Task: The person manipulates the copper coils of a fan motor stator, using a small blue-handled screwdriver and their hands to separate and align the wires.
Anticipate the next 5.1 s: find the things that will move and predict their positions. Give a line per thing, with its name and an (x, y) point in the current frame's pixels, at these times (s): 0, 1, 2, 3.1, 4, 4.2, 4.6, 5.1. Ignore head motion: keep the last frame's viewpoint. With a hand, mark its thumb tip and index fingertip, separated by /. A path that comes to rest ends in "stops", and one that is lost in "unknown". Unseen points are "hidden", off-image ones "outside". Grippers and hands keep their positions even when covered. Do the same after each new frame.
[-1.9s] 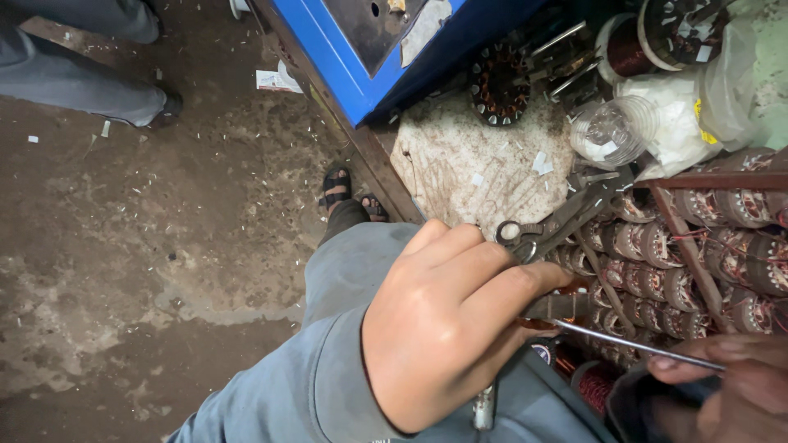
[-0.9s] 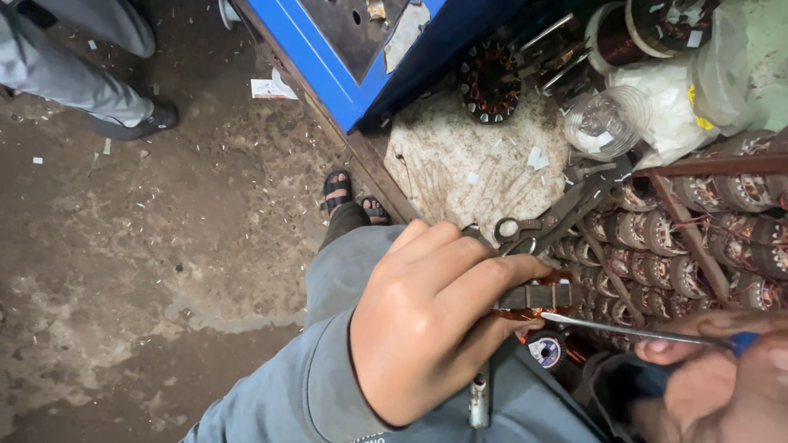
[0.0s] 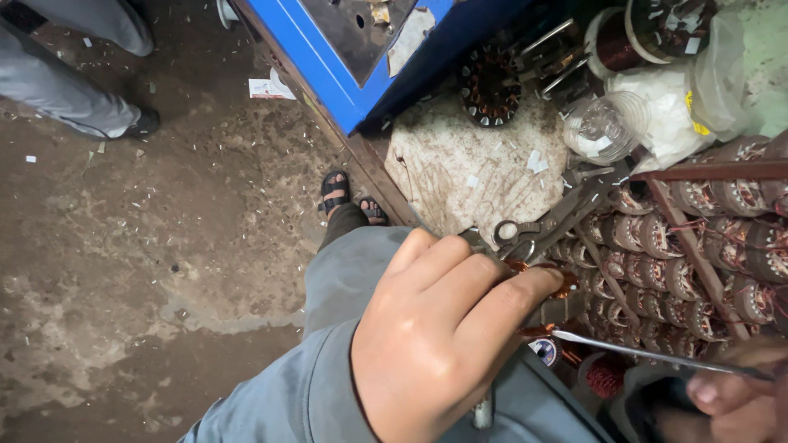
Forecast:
fan motor stator with copper coils and steel shaft: (499, 304) (496, 299) (496, 306) (474, 300) (483, 283) (481, 282) (481, 286) (490, 293)
small blue-handled screwdriver: (733, 369) (738, 372) (731, 380) (727, 385) (717, 405) (703, 404) (694, 380) (665, 361)
left hand: (529, 331)/(555, 269) (518, 328)/(551, 262) (524, 328)/(555, 265) (525, 321)/(551, 262) (523, 328)/(555, 258) (533, 330)/(559, 261) (521, 321)/(551, 255) (510, 323)/(551, 256)
right hand: (769, 348)/(727, 354) (771, 355)/(742, 360) (758, 352)/(741, 356) (734, 334)/(732, 339) (717, 346)/(720, 347) (707, 346)/(711, 347) (696, 344)/(703, 343) (706, 345)/(702, 369)

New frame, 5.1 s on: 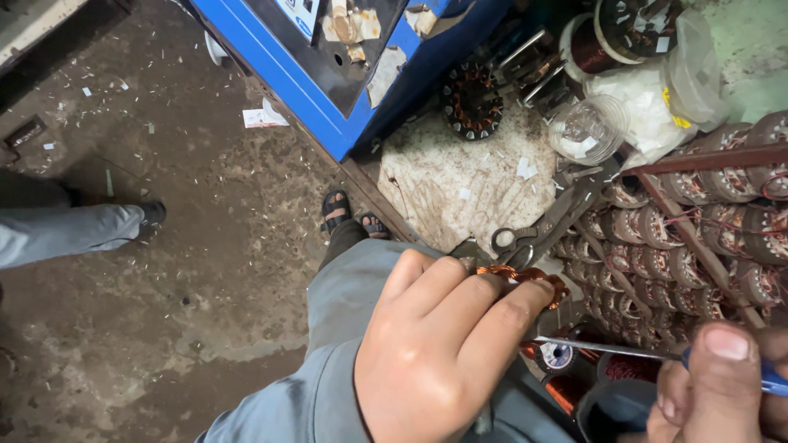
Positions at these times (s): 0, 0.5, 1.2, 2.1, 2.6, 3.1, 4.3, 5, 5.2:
fan motor stator with copper coils and steel shaft: (486, 314) (498, 318) (499, 319) (507, 322) (505, 318) (504, 319) (473, 288) (462, 283) (459, 281)
small blue-handled screwdriver: (680, 358) (633, 322) (678, 361) (665, 397) (578, 432) hidden (486, 218) stops
left hand: (509, 342)/(542, 274) (515, 347)/(544, 284) (515, 356)/(544, 283) (518, 364)/(548, 286) (507, 353)/(545, 282) (518, 352)/(538, 291) (455, 327)/(471, 280) (437, 305)/(426, 280) (450, 313)/(436, 278)
right hand: (719, 339)/(718, 364) (682, 297)/(705, 312) (758, 365)/(711, 382) (666, 374)/(682, 394) outside/(612, 406) (695, 379)/(714, 352) (529, 207)/(542, 195) stops

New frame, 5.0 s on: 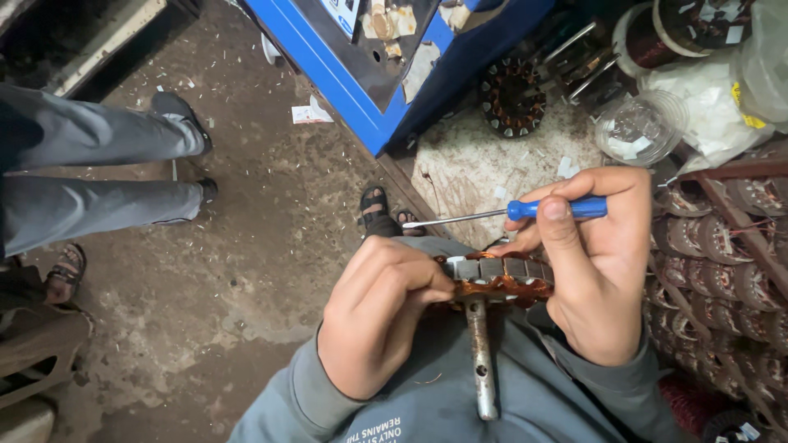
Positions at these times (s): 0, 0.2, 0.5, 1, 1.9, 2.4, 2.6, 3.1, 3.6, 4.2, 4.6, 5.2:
small blue-handled screwdriver: (505, 213) (504, 211) (503, 214) (532, 225) (673, 319) (683, 327) (652, 337) (625, 345) (615, 349) (590, 354) (583, 357) (600, 363)
left hand: (451, 298)/(440, 273) (464, 307)/(449, 272) (448, 307)/(436, 290) (489, 354)/(457, 254) (496, 303)/(480, 255) (481, 272)/(473, 234) (478, 269)/(475, 232) (485, 274)/(483, 234) (489, 276)/(484, 236) stops
right hand: (552, 202)/(571, 186) (554, 200)/(569, 190) (550, 203)/(570, 186) (588, 226)/(613, 211) (724, 357)/(740, 309) (722, 400)/(702, 329) (679, 399)/(682, 335) (609, 358)/(609, 320) (594, 357)/(575, 317) (597, 371)/(552, 323) (568, 380)/(575, 331) (603, 380)/(578, 332)

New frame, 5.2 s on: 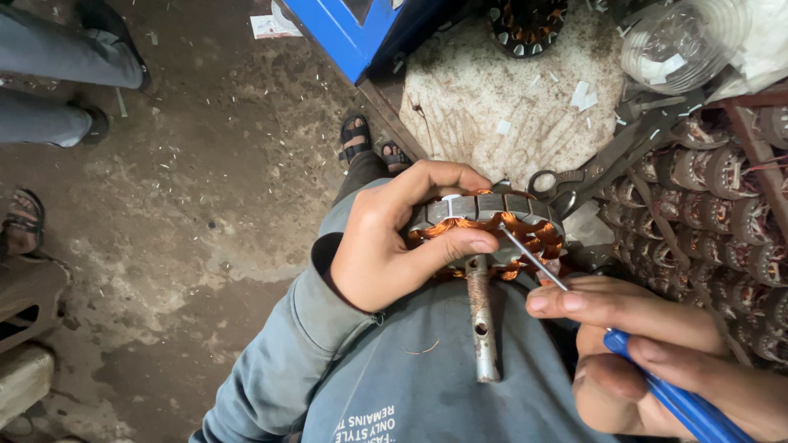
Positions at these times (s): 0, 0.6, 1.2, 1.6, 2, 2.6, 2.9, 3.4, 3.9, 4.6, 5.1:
small blue-handled screwdriver: (612, 335) (651, 360) (685, 320) (670, 336) (676, 342) (663, 358) (654, 363) (647, 373) (627, 377) (622, 380) (680, 341)
left hand: (489, 243)/(477, 186) (498, 261)/(487, 201) (498, 278)/(498, 231) (507, 279)/(506, 225) (508, 277)/(503, 223) (504, 275)/(506, 221) (507, 276)/(503, 222) (506, 278)/(504, 236) (512, 277)/(507, 240) (512, 280)/(507, 232) (505, 270)/(508, 216)
right hand: (614, 355)/(588, 298) (683, 362)/(630, 318) (686, 384)/(625, 328) (681, 383)/(622, 325) (679, 383)/(618, 322) (683, 380)/(618, 317) (659, 374)/(614, 322) (675, 395)/(606, 330) (620, 389)/(594, 342) (612, 403)/(594, 346) (680, 349)/(640, 321)

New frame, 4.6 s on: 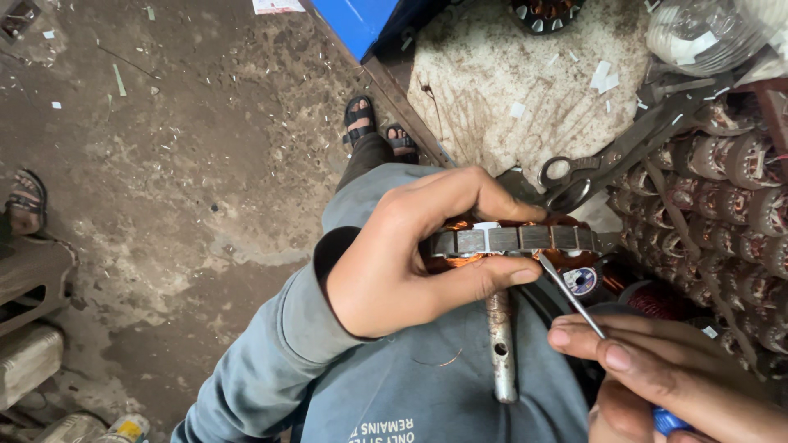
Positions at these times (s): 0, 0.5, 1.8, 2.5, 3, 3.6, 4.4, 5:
fan motor stator with copper coils and steel shaft: (507, 242) (510, 233) (362, 282) (57, 168) outside outside outside outside
small blue-handled screwdriver: (634, 381) (691, 342) (506, 123) hidden hidden hidden hidden (510, 135)
left hand: (527, 278)/(524, 228) (520, 267)/(525, 210) (362, 276)/(352, 245) (24, 166)/(36, 149) outside outside outside outside
right hand: (621, 404)/(607, 347) (692, 350)/(651, 321) (494, 136)/(511, 119) (51, 140)/(66, 132) outside outside outside (70, 98)/(99, 95)

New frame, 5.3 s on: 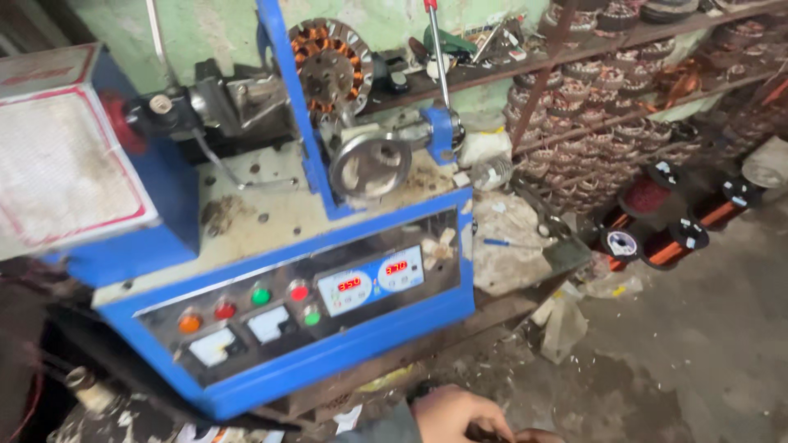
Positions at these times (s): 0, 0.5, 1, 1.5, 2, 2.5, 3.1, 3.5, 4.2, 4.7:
fan motor stator with copper coils and steel shaft: (495, 437) (524, 308) (610, 219) (654, 220) (738, 260) outside outside outside outside outside
left hand: outside/(503, 433) (540, 283)/(542, 278) (620, 204)/(606, 199) (657, 205)/(644, 205) (755, 264)/(747, 267) outside outside outside outside outside
right hand: (504, 431)/(505, 418) (542, 321)/(545, 313) (613, 218)/(606, 209) (658, 220)/(653, 208) unknown

